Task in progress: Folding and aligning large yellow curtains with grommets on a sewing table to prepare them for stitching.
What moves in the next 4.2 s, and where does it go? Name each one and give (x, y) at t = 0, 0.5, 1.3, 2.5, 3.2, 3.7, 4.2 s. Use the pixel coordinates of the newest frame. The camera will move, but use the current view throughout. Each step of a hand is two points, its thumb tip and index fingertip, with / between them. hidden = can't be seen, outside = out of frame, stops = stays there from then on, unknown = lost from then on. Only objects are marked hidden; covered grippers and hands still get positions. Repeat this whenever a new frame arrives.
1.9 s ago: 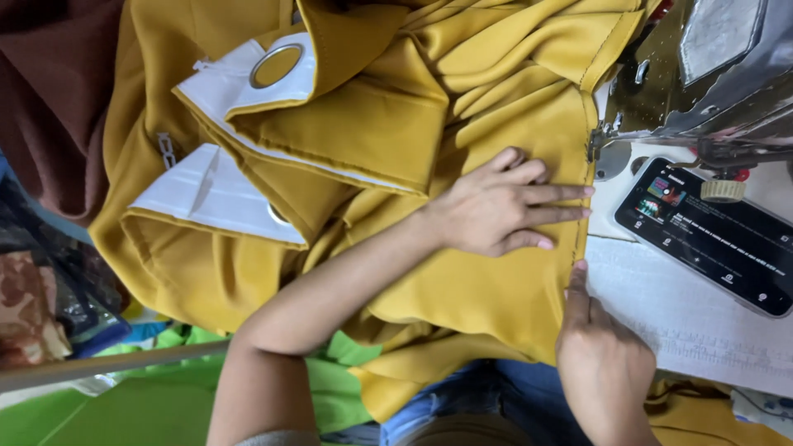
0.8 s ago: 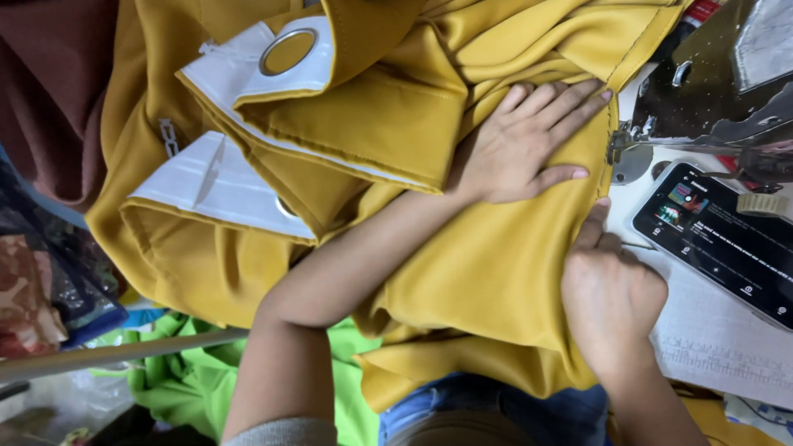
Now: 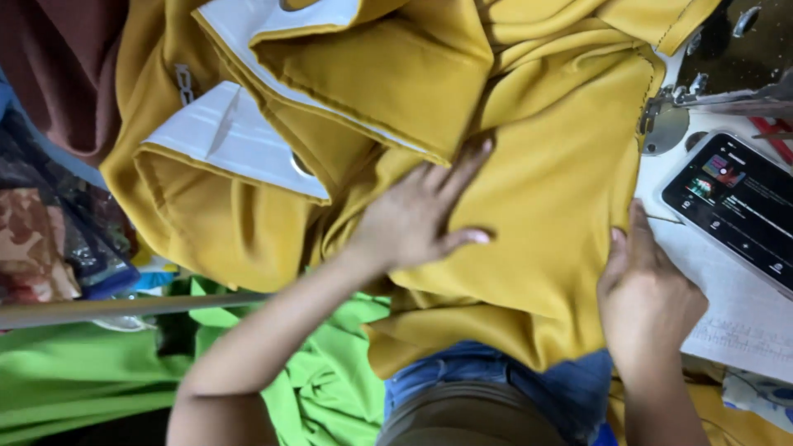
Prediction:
left hand: (490, 238)/(483, 146) (500, 231)/(502, 139) (603, 193)/(665, 203) (615, 218)/(647, 184) (629, 158)/(659, 82) (640, 119)/(668, 24) (605, 90)/(654, 46)
right hand: (620, 231)/(638, 206) (619, 253)/(630, 256) (599, 300)/(615, 269) (598, 278)/(616, 249) (616, 254)/(631, 202) (624, 212)/(642, 163) (621, 203)/(643, 157)

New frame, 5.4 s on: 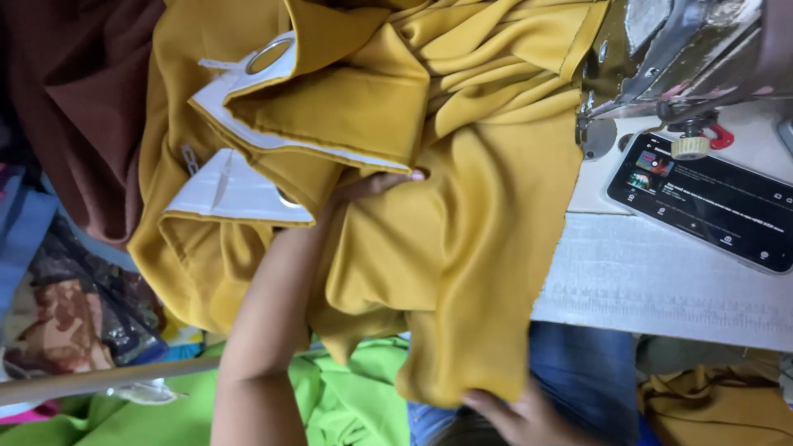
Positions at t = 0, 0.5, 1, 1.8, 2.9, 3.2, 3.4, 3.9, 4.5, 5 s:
yellow grommet curtain: (390, 192) (379, 197) (379, 201) (384, 204) (374, 207) stops
left hand: (416, 170)/(393, 109) (406, 203)/(378, 131) (538, 143)/(547, 118) (554, 178)/(560, 165) (535, 184)/(579, 167) (531, 186)/(582, 168) (530, 185)/(584, 174) (531, 180)/(579, 166) (538, 177)/(578, 175) (549, 141)/(568, 133)
right hand: (482, 401)/(488, 366) (541, 412)/(543, 388) (594, 285)/(619, 269) (568, 308)/(604, 256) (585, 283)/(575, 240) (572, 285)/(583, 249) (576, 290)/(582, 254) (572, 281)/(575, 244) (577, 273)/(574, 221) (586, 252)/(581, 194)

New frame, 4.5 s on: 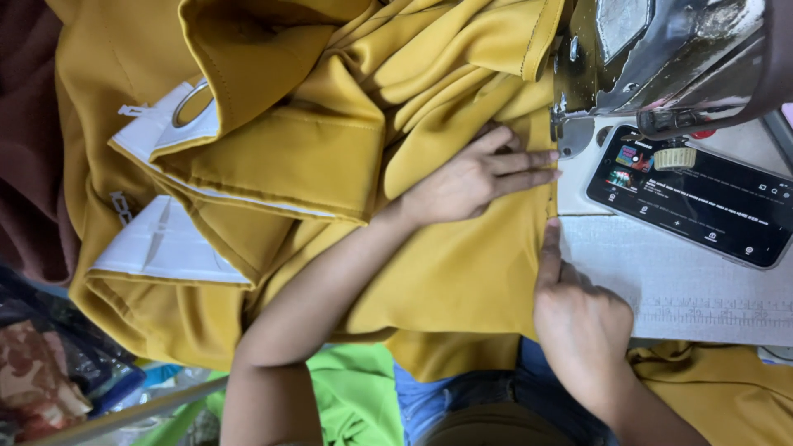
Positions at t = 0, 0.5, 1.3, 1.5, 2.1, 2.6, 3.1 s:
left hand: (515, 177)/(557, 172) (523, 140)/(544, 128) (522, 92)/(530, 39) (492, 131)/(514, 84) (408, 247)/(406, 181) (534, 248)/(557, 203) (527, 194)/(561, 168)
right hand: (562, 276)/(556, 221) (570, 253)/(561, 192) (568, 207)/(562, 148) (563, 221)/(582, 178) (532, 276)/(559, 235) (560, 306)/(583, 267) (559, 303)/(566, 263)

